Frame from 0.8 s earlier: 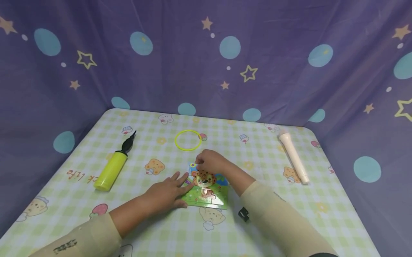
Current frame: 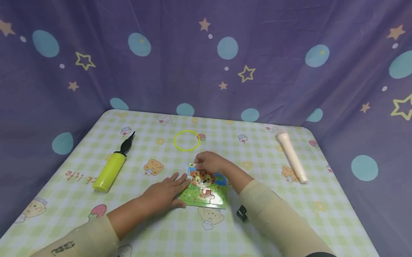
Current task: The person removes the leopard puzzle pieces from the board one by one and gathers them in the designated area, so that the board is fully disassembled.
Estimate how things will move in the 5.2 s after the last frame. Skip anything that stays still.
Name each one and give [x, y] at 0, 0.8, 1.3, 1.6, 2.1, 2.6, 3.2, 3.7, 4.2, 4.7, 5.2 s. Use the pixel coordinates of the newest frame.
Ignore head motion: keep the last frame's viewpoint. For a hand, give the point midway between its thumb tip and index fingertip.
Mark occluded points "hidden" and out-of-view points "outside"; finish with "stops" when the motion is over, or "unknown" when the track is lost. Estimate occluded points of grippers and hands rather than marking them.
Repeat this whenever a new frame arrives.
puzzle piece with yellow logo: [194, 169] [194, 169] [193, 170] [194, 168] [215, 162] [234, 164] [234, 167] hidden hidden hidden hidden
right hand: [191, 167] [191, 168] [188, 172] [192, 167] [208, 157] [229, 161] [228, 163] [203, 165] [193, 177] [194, 173] [195, 173]

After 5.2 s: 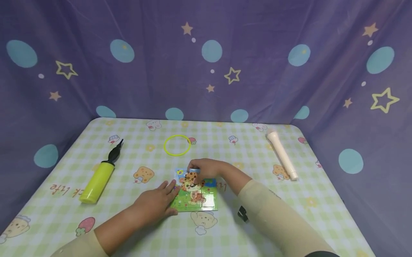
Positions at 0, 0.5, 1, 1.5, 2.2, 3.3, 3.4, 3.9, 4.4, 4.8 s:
puzzle piece with leopard forehead: [193, 174] [192, 175] [193, 175] [193, 175] [192, 175] [219, 165] [224, 165] [240, 166] [240, 169] [241, 169]
left hand: [174, 200] [174, 201] [174, 201] [179, 202] stops
right hand: [186, 178] [188, 178] [188, 181] [188, 181] [187, 179] [214, 159] [218, 159] [235, 162] [236, 170] [227, 166]

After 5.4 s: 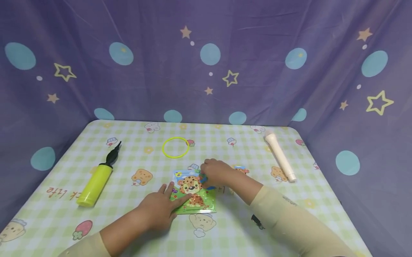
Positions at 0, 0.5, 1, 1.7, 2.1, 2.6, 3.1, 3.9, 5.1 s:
blue sky corner puzzle piece: [204, 178] [205, 177] [207, 170] [242, 167] [256, 170] stops
right hand: [198, 183] [198, 179] [200, 168] [234, 160] [249, 165] [249, 167] [246, 163] [195, 180] [175, 189]

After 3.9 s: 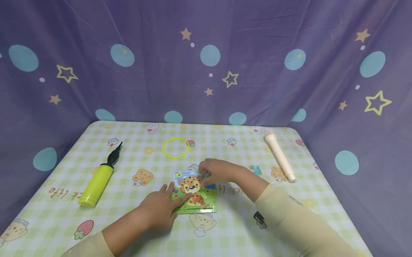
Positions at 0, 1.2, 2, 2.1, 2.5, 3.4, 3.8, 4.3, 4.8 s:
green puzzle piece with flowers: [179, 190] [179, 190] [182, 174] [193, 168] [219, 176] [224, 183] stops
left hand: [182, 204] [177, 209] stops
right hand: [195, 180] [175, 189] [182, 169] [190, 167] [215, 173] [224, 179] [223, 183] [219, 176] [187, 182]

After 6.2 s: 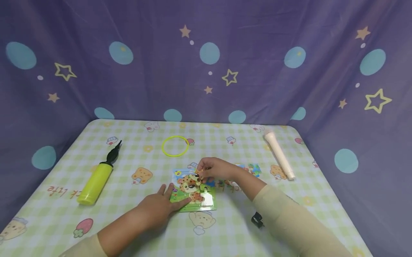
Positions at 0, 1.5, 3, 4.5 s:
puzzle piece with leopard face: [196, 178] [237, 177] hidden [239, 182]
blue and green puzzle piece: [208, 187] [208, 187] [206, 188] [216, 179]
right hand: [193, 173] [235, 172] [195, 184] [210, 172]

